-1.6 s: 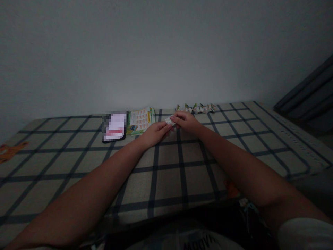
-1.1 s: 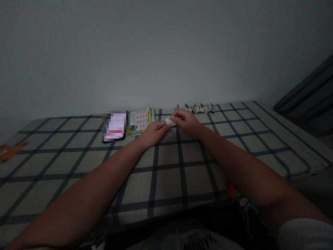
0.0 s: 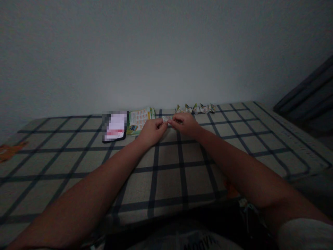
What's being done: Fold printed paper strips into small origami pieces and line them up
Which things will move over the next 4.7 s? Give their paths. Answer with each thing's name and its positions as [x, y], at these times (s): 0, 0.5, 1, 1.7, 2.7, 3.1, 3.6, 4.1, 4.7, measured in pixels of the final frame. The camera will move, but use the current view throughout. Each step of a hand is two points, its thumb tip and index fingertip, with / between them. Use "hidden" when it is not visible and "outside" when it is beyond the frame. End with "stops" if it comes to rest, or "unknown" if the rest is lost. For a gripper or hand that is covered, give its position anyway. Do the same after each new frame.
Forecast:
left hand: [168, 123]/[161, 131] [171, 123]/[171, 123] [166, 117]/[167, 116] [160, 113]/[160, 113] [167, 117]/[165, 117] [168, 118]/[167, 124] [167, 119]/[164, 126] [167, 119]/[165, 134] [163, 113]/[164, 125]
right hand: [168, 121]/[175, 127] [168, 125]/[170, 128] [169, 118]/[174, 125] [174, 111]/[175, 115] [168, 119]/[171, 123] [168, 118]/[173, 122] [168, 121]/[175, 126] [168, 121]/[171, 128] [167, 122]/[167, 123]

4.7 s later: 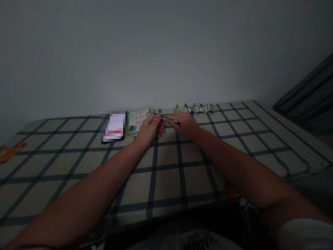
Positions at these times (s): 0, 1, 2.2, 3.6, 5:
left hand: [162, 113]/[163, 125] [165, 126]/[164, 128] stops

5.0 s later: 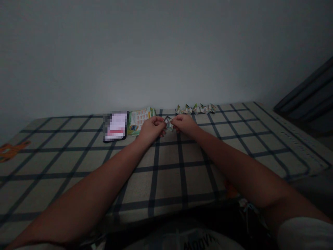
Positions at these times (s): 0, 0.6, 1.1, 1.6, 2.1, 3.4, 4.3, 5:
small folded origami piece: [169, 123] [164, 123] [201, 113] [212, 117] stops
green and white printed paper sheet: [140, 119] [140, 119] [140, 119] [140, 119] [140, 119] [148, 118] [145, 119] [160, 109]
left hand: [167, 124]/[165, 122] [162, 122]/[160, 116] [167, 123]/[166, 117] [166, 123]/[166, 117] [167, 124]/[167, 117] [147, 116]/[148, 110] [166, 130]/[170, 128] [165, 117]/[161, 113]
right hand: [171, 122]/[173, 126] [166, 127]/[166, 127] [207, 116]/[206, 118] [217, 120]/[216, 120] [215, 119]/[215, 119] [154, 125]/[155, 122] [156, 130]/[153, 127] [169, 121]/[166, 121]

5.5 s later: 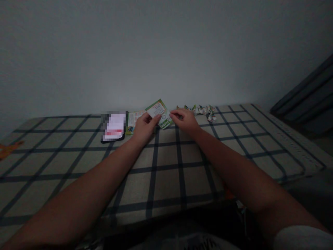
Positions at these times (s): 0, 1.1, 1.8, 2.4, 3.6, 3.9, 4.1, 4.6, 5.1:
green and white printed paper sheet: [160, 115] [163, 119] [164, 120] [164, 121] [166, 121] [165, 122] [166, 121] [167, 119] [162, 117]
left hand: [161, 116]/[159, 113] [163, 117]/[162, 117] [160, 114]/[159, 115] [160, 115]/[158, 116] [157, 113]/[157, 116] [155, 114]/[155, 117] [157, 114]/[156, 112] [162, 116]/[161, 120] [155, 113]/[155, 118]

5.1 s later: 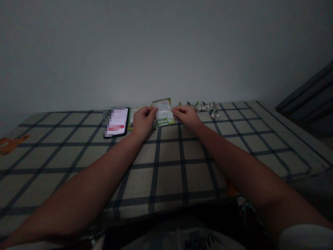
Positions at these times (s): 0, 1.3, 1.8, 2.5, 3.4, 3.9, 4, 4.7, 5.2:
green and white printed paper sheet: [164, 112] [167, 104] [166, 103] [168, 103] [167, 112] [167, 114] [167, 113] [166, 117] [167, 117]
left hand: [157, 108]/[157, 114] [162, 110]/[162, 114] [161, 110]/[160, 114] [163, 113]/[164, 113] [161, 113]/[162, 109] [160, 112]/[161, 110] [160, 111]/[161, 108] [159, 113]/[159, 116] [160, 111]/[161, 108]

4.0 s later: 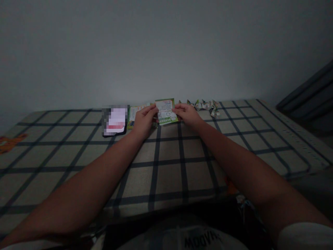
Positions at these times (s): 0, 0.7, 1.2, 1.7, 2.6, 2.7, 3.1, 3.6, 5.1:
green and white printed paper sheet: [166, 112] [166, 115] [167, 115] [166, 115] [166, 116] [165, 117] [165, 117] [166, 116] [169, 104]
left hand: [160, 109]/[161, 106] [159, 112]/[159, 115] [160, 110]/[161, 107] [159, 109]/[159, 106] [157, 108]/[159, 105] [156, 109]/[158, 106] [157, 108]/[158, 106] [159, 107]/[160, 109] [163, 112]/[163, 111]
right hand: [171, 110]/[172, 111] [170, 110]/[172, 111] [171, 110]/[174, 112] [171, 111]/[172, 113] [170, 113]/[171, 114] [169, 113]/[171, 115] [170, 113]/[171, 114] [169, 112]/[171, 114] [173, 103]/[178, 108]

